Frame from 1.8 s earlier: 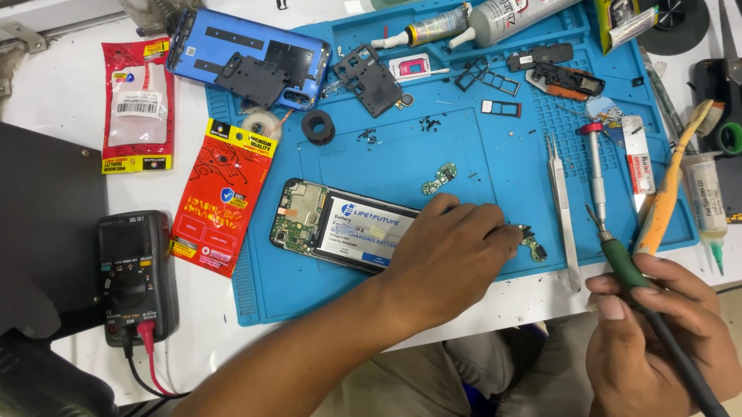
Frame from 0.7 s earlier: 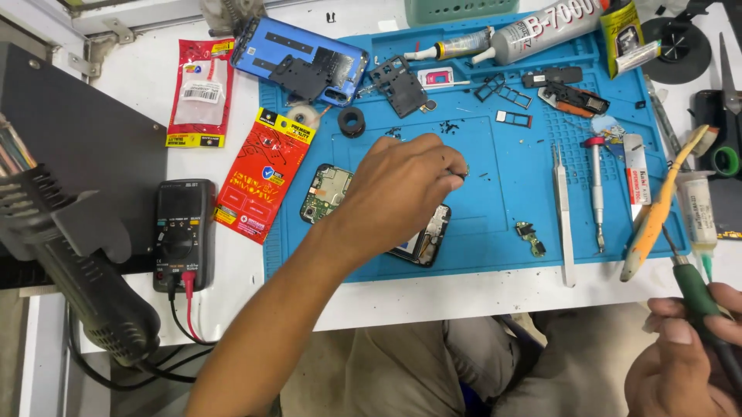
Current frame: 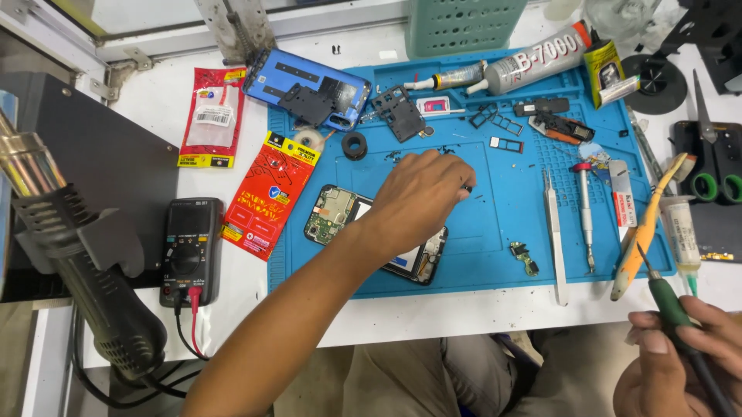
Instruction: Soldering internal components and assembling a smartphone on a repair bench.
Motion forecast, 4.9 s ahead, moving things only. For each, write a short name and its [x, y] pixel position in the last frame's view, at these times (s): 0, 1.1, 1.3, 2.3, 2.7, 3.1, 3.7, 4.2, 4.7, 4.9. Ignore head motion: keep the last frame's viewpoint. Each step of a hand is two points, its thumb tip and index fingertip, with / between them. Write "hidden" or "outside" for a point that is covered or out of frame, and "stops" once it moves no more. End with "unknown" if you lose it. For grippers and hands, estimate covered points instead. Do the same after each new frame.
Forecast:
green-handled soldering iron: [679, 329] [713, 366] [709, 361] [718, 366] [720, 365] [707, 348] [715, 361] [710, 365] [700, 359] [693, 355]
small green circuit board with black section: [524, 258] [524, 258] [524, 258] [562, 153] [555, 148] stops
small green charging circuit board: [452, 195] [452, 195] [452, 195] [452, 195] [452, 195] [452, 195] [491, 211] [523, 251] stops
left hand: [463, 193]/[468, 189] [481, 268]/[483, 261] [505, 253]/[527, 234] [552, 143]/[546, 145] [510, 140]/[514, 138] [444, 198]/[470, 183] [484, 207]/[494, 199] [519, 244]/[523, 237] [479, 285]/[483, 264] [472, 279]/[478, 268]
right hand: [663, 325]/[687, 332] [687, 350]/[712, 363] [686, 349]/[710, 360] [687, 343]/[694, 337] [689, 340]/[706, 339] [691, 337]/[706, 342] [693, 347]/[710, 354] [687, 349]/[705, 356] [676, 346]/[699, 356] [671, 344]/[694, 355]

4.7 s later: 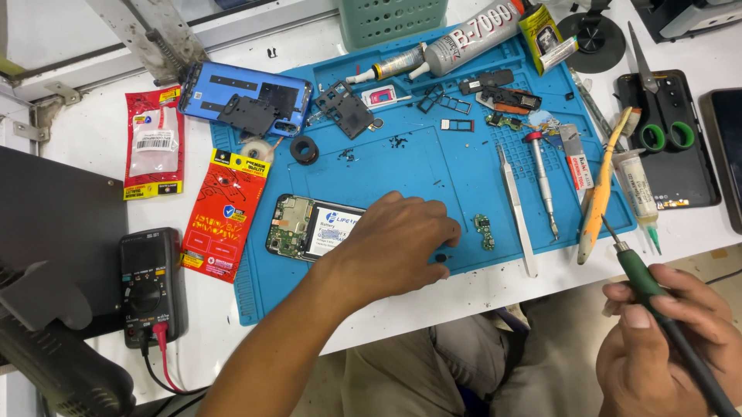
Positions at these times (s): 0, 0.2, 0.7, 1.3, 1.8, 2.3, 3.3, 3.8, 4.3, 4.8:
green-handled soldering iron: [661, 313] [654, 309] [651, 309] [600, 296] [586, 288] [584, 292] [575, 288] stops
left hand: [446, 273]/[447, 251] [439, 268]/[443, 256] [441, 242]/[426, 260] [442, 224]/[442, 244] [447, 226]/[450, 245] [461, 228]/[463, 232] [465, 230]/[464, 234] [463, 229]/[455, 240] stops
right hand: [637, 304]/[660, 309] [633, 302]/[655, 309] [629, 301]/[650, 308] [583, 286]/[631, 301] [571, 280]/[615, 298] [566, 281]/[607, 296] [547, 274]/[575, 278] stops

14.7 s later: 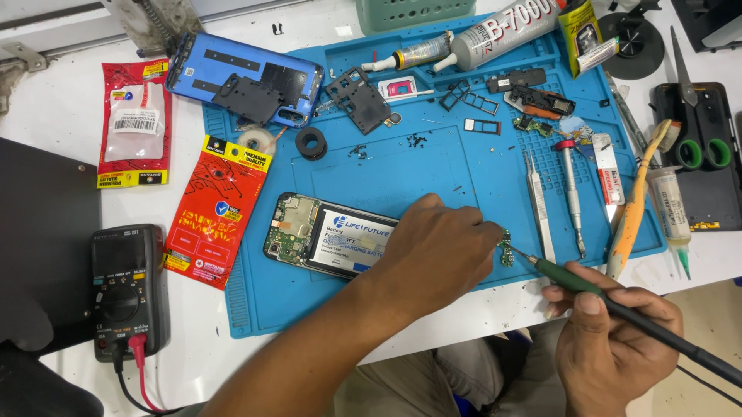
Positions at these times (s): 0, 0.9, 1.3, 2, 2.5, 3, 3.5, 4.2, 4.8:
green-handled soldering iron: [621, 310] [617, 310] [616, 310] [616, 309] [618, 310] [637, 311] [670, 318] hidden hidden
left hand: [488, 243]/[479, 252] [488, 244]/[485, 248] [487, 245]/[486, 249] [489, 245]/[481, 252] [490, 244]/[480, 252] [490, 244]/[483, 250] [494, 248]/[498, 241] [498, 256]/[505, 243] [513, 273]/[511, 239]
right hand: [591, 290]/[617, 297] [582, 291]/[606, 296] [582, 292]/[607, 297] [581, 290]/[607, 296] [582, 292]/[607, 297] [607, 293]/[631, 300] [652, 303]/[672, 311] unknown

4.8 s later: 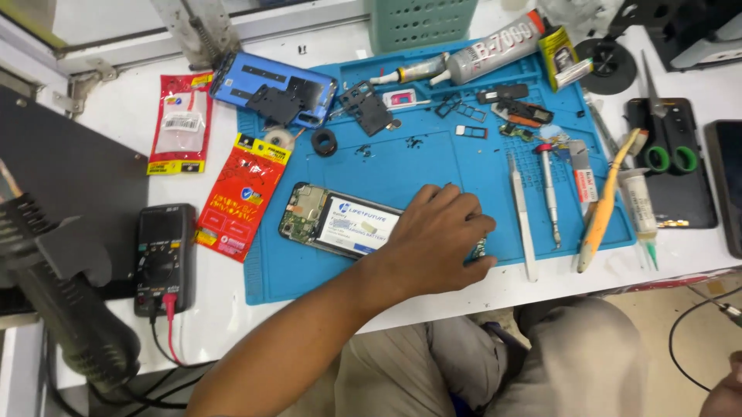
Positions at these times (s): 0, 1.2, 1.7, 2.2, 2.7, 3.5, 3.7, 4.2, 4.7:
small green charging circuit board: [479, 248] [479, 248] [479, 248] [513, 226] [521, 241] [532, 234] [519, 242] [441, 248] [438, 243]
tiny round black component: hidden hidden hidden hidden [505, 231] [520, 234] [504, 242] [428, 253] [425, 244]
left hand: [486, 258]/[485, 229] [491, 235]/[491, 225] [494, 235]/[491, 222] [518, 248]/[525, 208] [527, 261]/[522, 219] [524, 262]/[511, 230] [442, 233]/[440, 179] [387, 280]/[408, 214] [400, 257]/[391, 237]

